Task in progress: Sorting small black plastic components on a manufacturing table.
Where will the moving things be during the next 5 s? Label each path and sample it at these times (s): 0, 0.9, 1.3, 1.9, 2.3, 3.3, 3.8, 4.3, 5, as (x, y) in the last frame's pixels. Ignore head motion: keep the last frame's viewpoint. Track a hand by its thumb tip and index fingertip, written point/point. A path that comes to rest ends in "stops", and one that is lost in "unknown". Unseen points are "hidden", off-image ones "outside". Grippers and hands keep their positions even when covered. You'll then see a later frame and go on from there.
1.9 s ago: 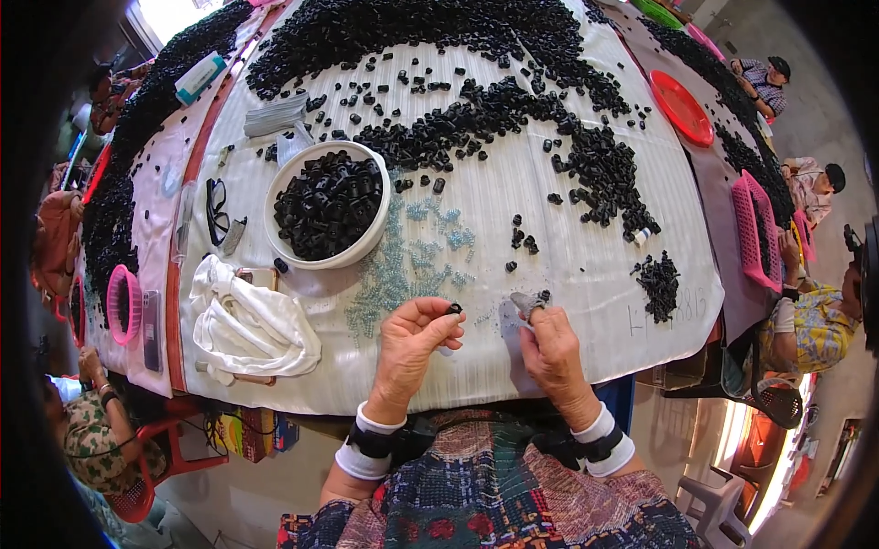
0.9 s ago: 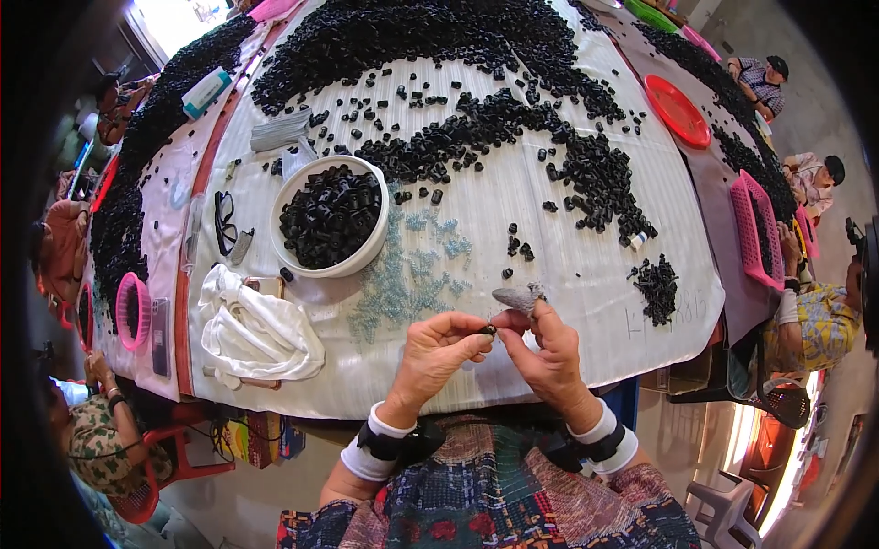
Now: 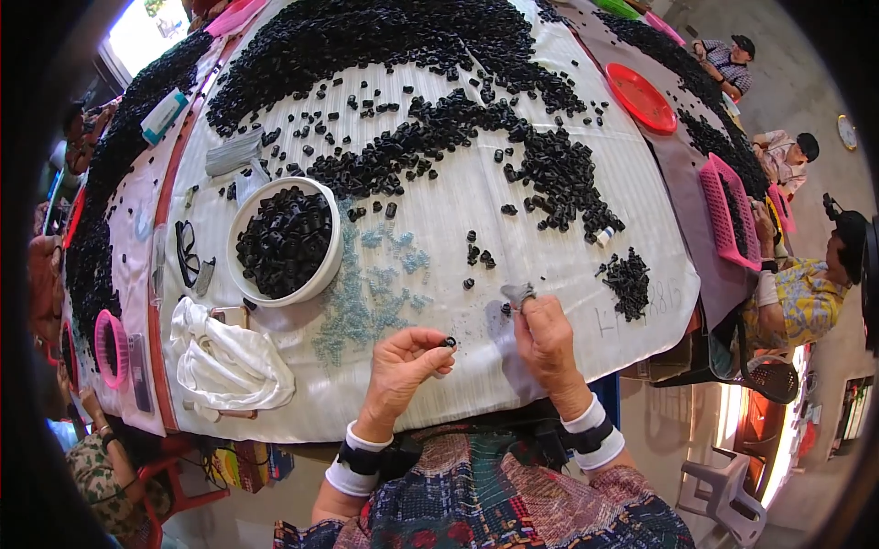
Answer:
black plastic cap: (449, 342) (458, 342) (461, 346) (458, 347) (456, 349) (460, 349) (461, 353) (461, 340) (290, 248)
small black plastic insert: (505, 310) (477, 332) (470, 337) (466, 343) hidden hidden hidden hidden hidden
left hand: (444, 351)/(442, 338) (451, 352)/(451, 339) (457, 356)/(456, 341) (456, 356)/(456, 345) (453, 354)/(455, 348) (454, 353)/(457, 349) (452, 352)/(456, 350) (453, 347)/(464, 350) (280, 252)/(298, 246)
right hand: (524, 315)/(522, 302) (486, 335)/(489, 310) (476, 340)/(480, 319) (476, 348)/(477, 333) (472, 358)/(470, 341) (457, 364)/(470, 349) (455, 363)/(466, 350) (463, 359)/(470, 334) (499, 238)/(514, 197)

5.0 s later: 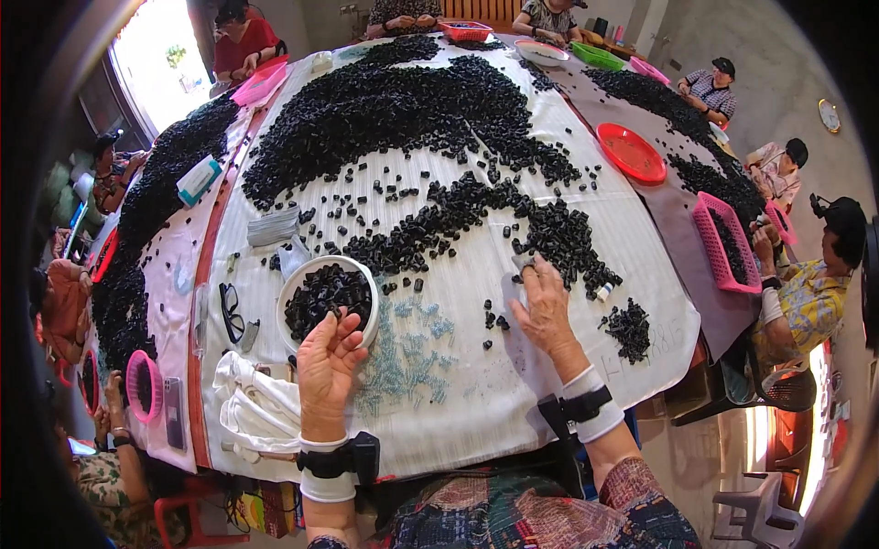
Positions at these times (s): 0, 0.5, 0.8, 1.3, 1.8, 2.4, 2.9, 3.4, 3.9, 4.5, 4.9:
handful of black plastic caps: hidden (537, 253) (505, 312) (509, 343) (497, 351) (497, 351) (486, 361) stops
black plastic cap: hidden hidden hidden hidden hidden hidden hidden hidden hidden (455, 406) (437, 414)
left hand: (328, 316)/(343, 312) (348, 345)/(357, 333) (403, 377)/(412, 369) (422, 402)/(430, 393) (420, 401)/(427, 392) (422, 399)/(431, 391) (424, 399)/(432, 392) (426, 405)/(433, 396) (428, 407)/(434, 398) (440, 415)/(445, 405) (428, 413)/(433, 402)
right hand: (514, 303)/(525, 266) (508, 278)/(514, 251) (503, 329)/(505, 300) (477, 390)/(470, 370) (569, 349)/(584, 327) (525, 359)/(528, 339) (515, 359)/(512, 344) (482, 393)/(476, 381) (516, 355)/(515, 338) (474, 414)/(464, 391) (493, 391)/(487, 376)

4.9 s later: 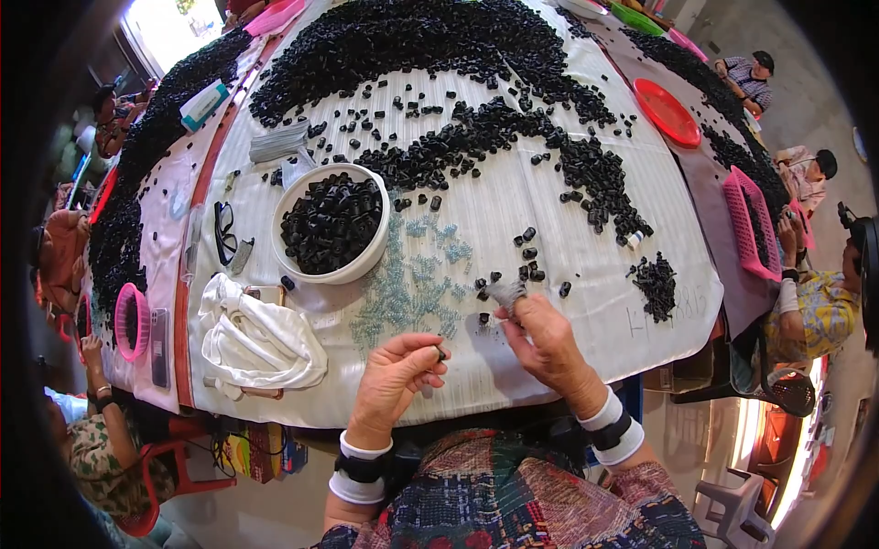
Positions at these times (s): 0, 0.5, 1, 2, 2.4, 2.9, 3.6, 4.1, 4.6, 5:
black plastic cap: (442, 353) (441, 343) (445, 340) (445, 341) (471, 342) stops
left hand: (432, 351)/(438, 339) (431, 350)/(433, 338) (438, 348)/(436, 337) (440, 349)/(439, 339) (468, 351)/(463, 338) (476, 352)/(475, 336) stops
right hand: (506, 331)/(502, 312) (486, 342)/(478, 325) (499, 326)/(489, 308) (506, 323)/(499, 307) (494, 341)/(493, 323) (498, 347)/(492, 328) (591, 292)/(592, 276) (572, 294)/(576, 280) (543, 321)/(540, 312) (527, 339)/(523, 326)

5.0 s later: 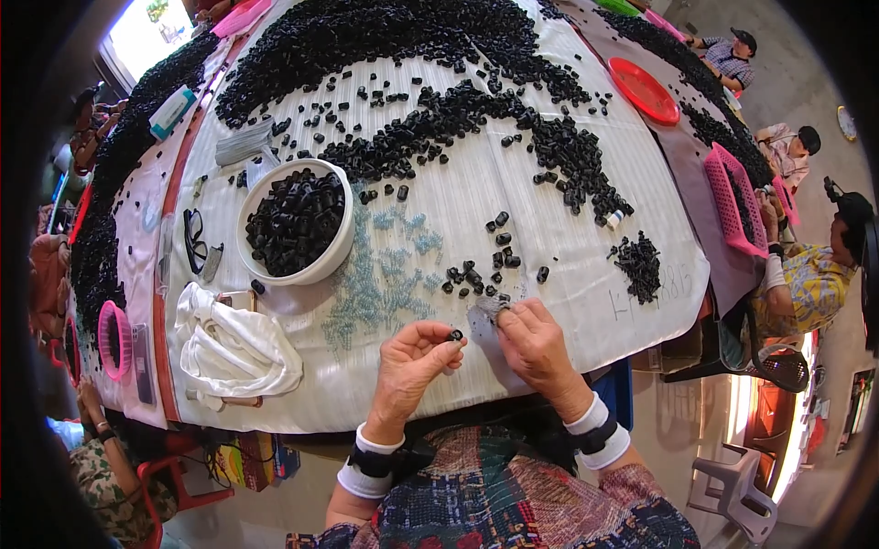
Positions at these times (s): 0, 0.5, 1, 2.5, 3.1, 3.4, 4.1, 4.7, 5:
black plastic cap: (456, 335) (456, 334) hidden (469, 341) stops
small black plastic insert: hidden (489, 323) (484, 327) (475, 335) (467, 334) hidden hidden hidden hidden
right hand: (508, 328)/(502, 315) (503, 328)/(503, 315) (494, 335)/(497, 320) (490, 336)/(480, 318) (480, 357)/(483, 332) (458, 368)/(474, 337) (469, 360)/(478, 337) (469, 357)/(478, 339) (463, 355)/(473, 338)

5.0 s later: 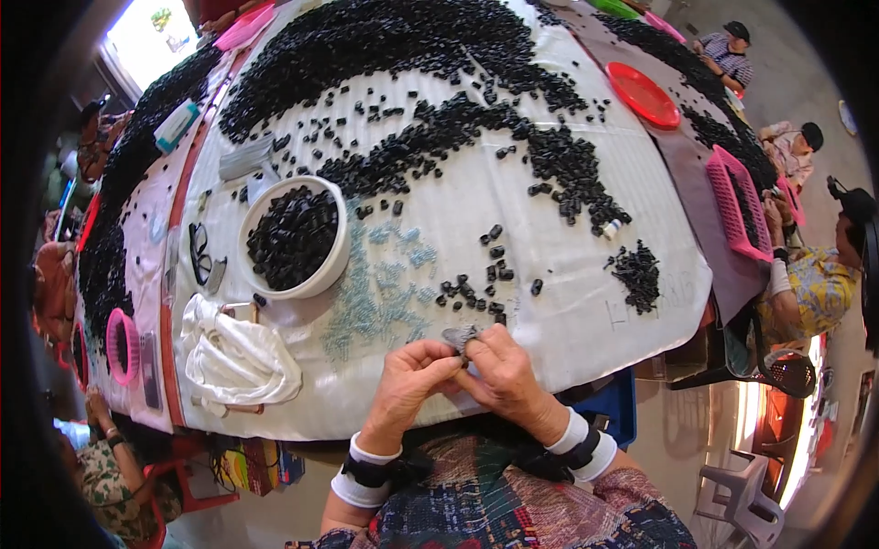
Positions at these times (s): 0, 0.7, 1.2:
left hand: (452, 357)/(455, 354) (285, 261)/(291, 252) (422, 333)/(428, 320)
right hand: (456, 367)/(465, 350) (537, 289)/(541, 270) (483, 354)/(480, 317)

